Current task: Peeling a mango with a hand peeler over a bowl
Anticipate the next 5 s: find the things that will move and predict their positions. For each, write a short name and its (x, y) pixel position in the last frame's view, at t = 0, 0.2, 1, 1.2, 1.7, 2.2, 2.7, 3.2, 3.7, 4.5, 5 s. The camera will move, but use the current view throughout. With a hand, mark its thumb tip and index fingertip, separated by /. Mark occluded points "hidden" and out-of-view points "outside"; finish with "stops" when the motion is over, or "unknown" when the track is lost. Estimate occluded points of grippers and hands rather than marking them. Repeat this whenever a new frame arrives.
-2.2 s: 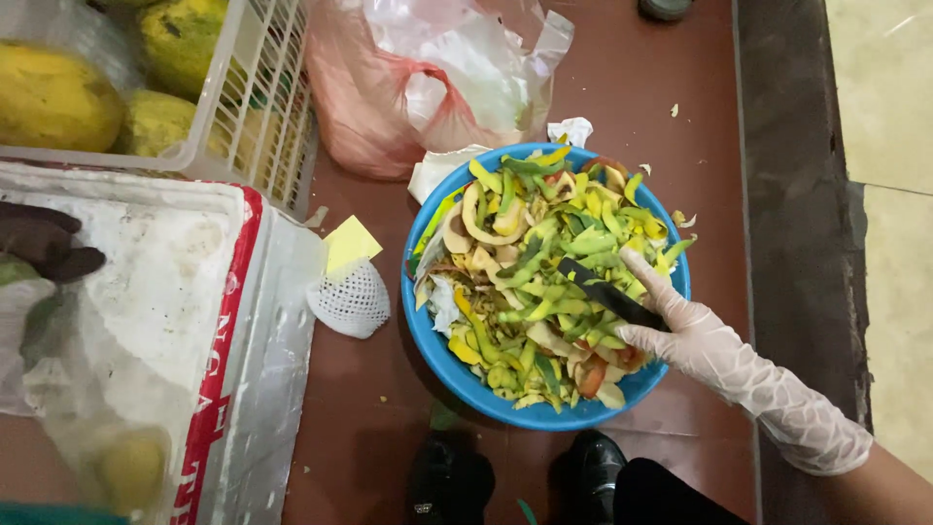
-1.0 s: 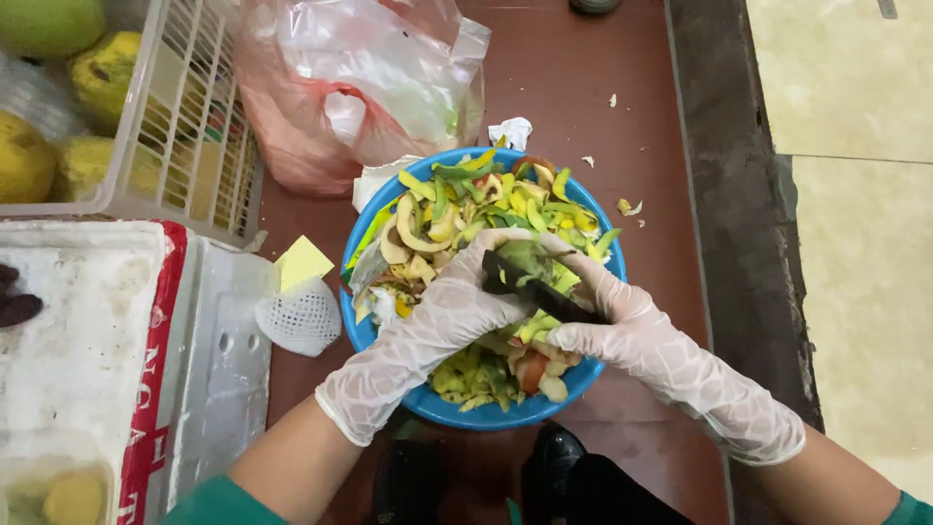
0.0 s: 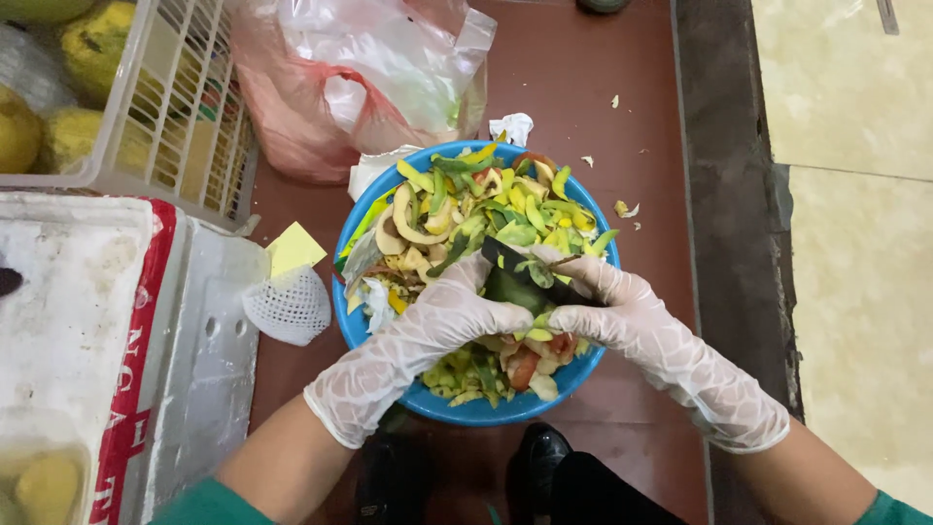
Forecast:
green mango: (516, 287) (515, 286) (506, 271) (511, 278) (499, 271) (510, 275) (521, 293) (524, 327) (490, 277) (508, 292) (495, 270)
black-bladed peeling knife: (545, 281) (556, 285) (522, 316) (521, 304) (534, 304) (539, 301) (539, 282) (548, 276) (586, 343) (533, 290) (527, 306)
left hand: (550, 323)/(533, 262) (543, 326)/(527, 246) (500, 237)/(517, 231) (497, 227)/(522, 237) (488, 223)/(495, 228) (495, 234)/(511, 222) (503, 254)/(522, 243) (533, 286)/(541, 293) (484, 244)/(493, 256) (477, 233)/(505, 244) (473, 230)/(493, 231)
right hand: (535, 319)/(532, 255) (539, 309)/(536, 260) (522, 348)/(513, 263) (519, 348)/(514, 261) (529, 337)/(527, 244) (533, 311)/(528, 232) (554, 308)/(539, 230) (518, 314)/(515, 234) (553, 341)/(544, 265) (537, 317)/(526, 245) (531, 335)/(531, 249)

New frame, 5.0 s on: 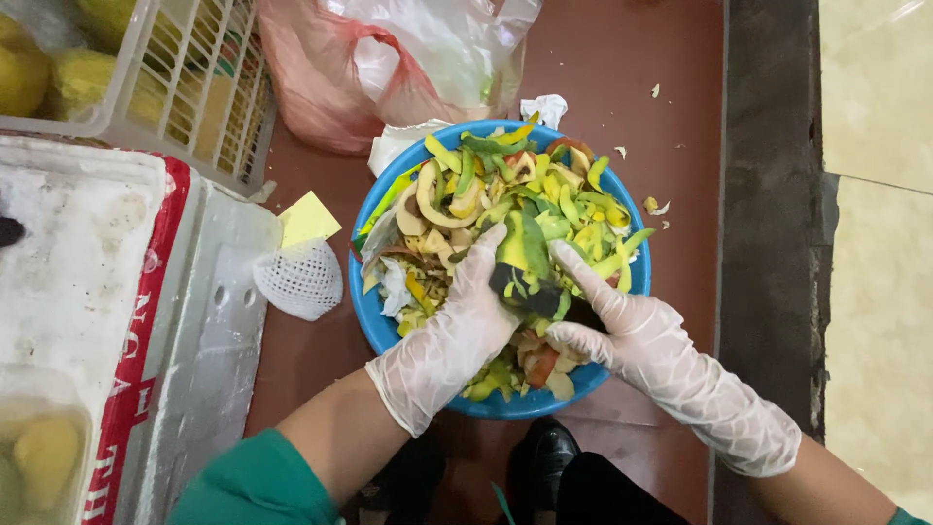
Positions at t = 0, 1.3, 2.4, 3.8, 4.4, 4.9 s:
green mango: (523, 261) (543, 301) (508, 256) (566, 326) (511, 260) (525, 274)
black-bladed peeling knife: (554, 302) (577, 275) (562, 316) (593, 269) (571, 321) (579, 295)
left hand: (505, 217)/(523, 219) (554, 261)/(558, 275) (516, 214)/(519, 223) (597, 285)/(587, 266) (507, 219)/(515, 221) (512, 234)/(518, 227)
right hand: (556, 333)/(564, 242) (574, 300)/(569, 240) (554, 316)/(576, 256) (594, 281)/(575, 239) (561, 340)/(569, 257) (565, 317)/(577, 238)

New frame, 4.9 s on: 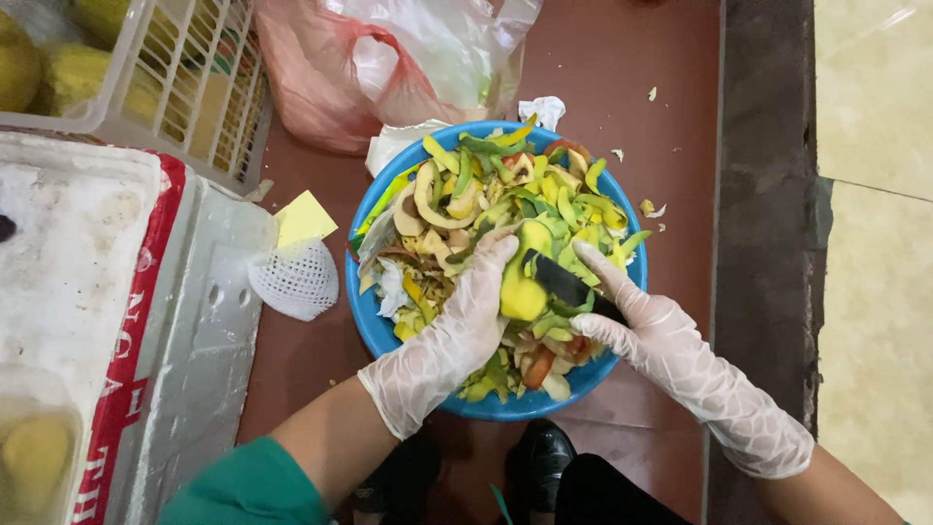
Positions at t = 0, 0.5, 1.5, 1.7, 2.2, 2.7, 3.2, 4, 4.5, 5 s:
green mango: (526, 274) (553, 314) (513, 261) (512, 262) (474, 296) (442, 357) (469, 308) (473, 246) (492, 288) (461, 273)
black-bladed peeling knife: (580, 296) (602, 263) (556, 317) (552, 311) (507, 338) (471, 371) (498, 304) (526, 273) (530, 270) (552, 265)
left hand: (513, 235)/(519, 228) (541, 272)/(552, 269) (508, 212)/(511, 234) (537, 270)/(504, 235) (453, 258)/(469, 259) (428, 312)/(451, 307) (465, 266)/(465, 256) (463, 203)/(466, 205) (492, 239)/(500, 240) (462, 220)/(472, 226)
right hand: (566, 318)/(578, 239) (582, 276)/(582, 221) (562, 353)/(566, 259) (556, 348)/(562, 254) (506, 369)/(501, 274) (458, 402)/(458, 305) (478, 336)/(485, 251) (508, 298)/(520, 214) (506, 262)/(511, 212) (562, 255)/(534, 260)

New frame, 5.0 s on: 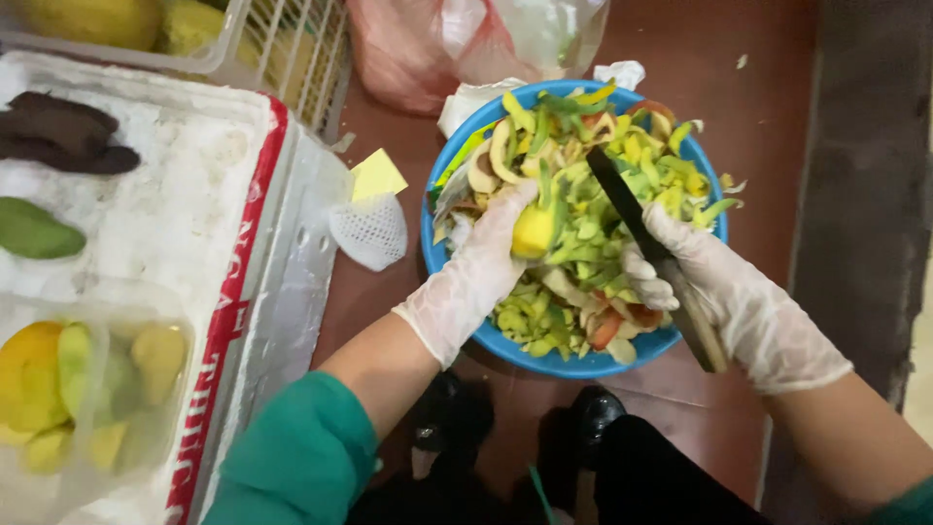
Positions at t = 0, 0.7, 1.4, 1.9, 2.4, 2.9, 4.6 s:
green mango: (536, 226) (514, 224) (525, 221) (533, 230) (541, 242) (550, 260) (555, 235)
black-bladed peeling knife: (636, 219) (544, 279) (546, 254) (561, 250) (570, 247) (593, 261) (569, 247)
left hand: (545, 171)/(550, 181) (497, 193)/(521, 192) (503, 192)/(510, 181) (520, 197)/(524, 192) (517, 210)/(520, 205) (548, 214)/(549, 213) (549, 274)/(527, 245)
right hand: (650, 207)/(615, 215) (552, 307)/(545, 229) (545, 279)/(550, 200) (561, 277)/(564, 200) (570, 272)/(565, 205) (577, 243)/(567, 210) (563, 276)/(581, 189)

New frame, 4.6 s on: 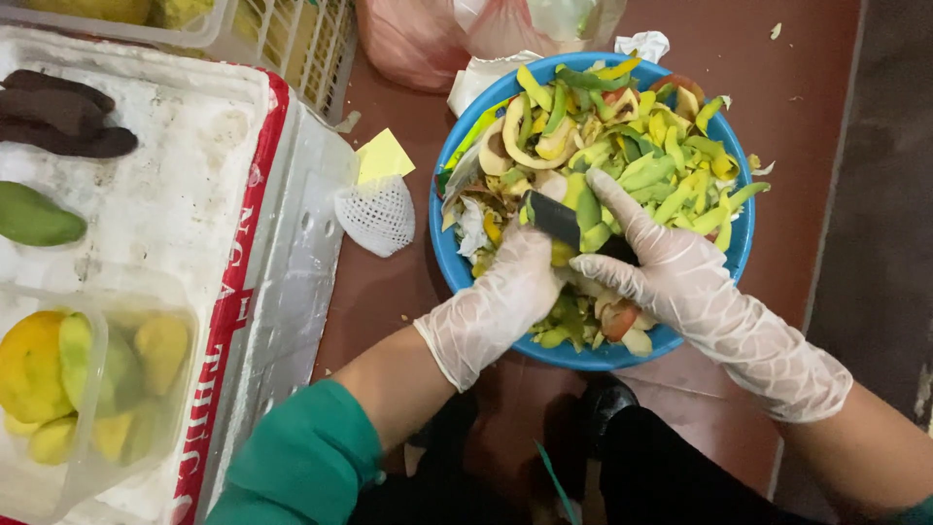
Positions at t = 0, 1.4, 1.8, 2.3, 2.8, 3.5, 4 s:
green mango: (570, 222) (585, 260) (536, 212) (529, 213) (533, 212) (553, 230) (577, 270)
black-bladed peeling knife: (586, 236) (627, 236) (581, 267) (571, 273) (573, 264) (579, 249) (609, 249)
left hand: (563, 262)/(539, 231) (590, 215)/(589, 206) (515, 174)/(542, 176) (514, 164)/(536, 176) (514, 169)/(532, 178) (533, 221)/(544, 207) (572, 229)/(582, 220)
right hand: (580, 268)/(601, 174) (611, 208)/(600, 189) (584, 301)/(582, 204) (569, 311)/(580, 205) (578, 298)/(587, 201) (578, 277)/(582, 187) (600, 225)/(577, 195)

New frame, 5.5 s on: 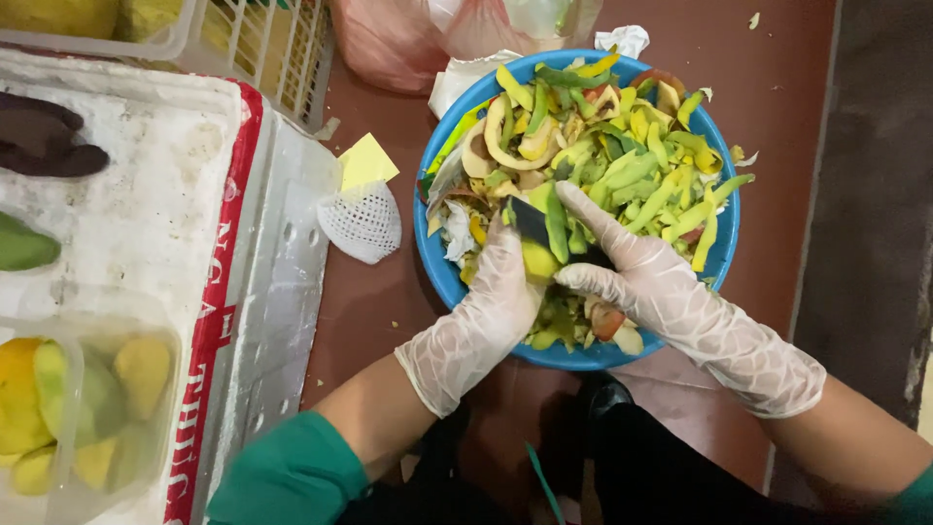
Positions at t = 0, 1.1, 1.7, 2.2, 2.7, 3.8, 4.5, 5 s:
green mango: (542, 235) (523, 214) (534, 219) (540, 226) (559, 254) (537, 236) (529, 212) (547, 229)
black-bladed peeling knife: (569, 244) (561, 281) (557, 253) (572, 253) (578, 230) (620, 268) (563, 268) (554, 249)
left hand: (499, 216)/(535, 202) (496, 177)/(533, 180) (512, 179)/(534, 187) (517, 184)/(539, 187) (546, 194)/(550, 195) (522, 196)/(538, 194) (501, 172)/(529, 189) (547, 239)/(534, 241)
right hand: (565, 275)/(566, 189) (564, 316)/(564, 219) (556, 288)/(566, 191) (550, 284)/(561, 194) (558, 259)/(570, 173) (612, 247)/(586, 214) (566, 307)/(573, 212) (549, 280)/(556, 184)

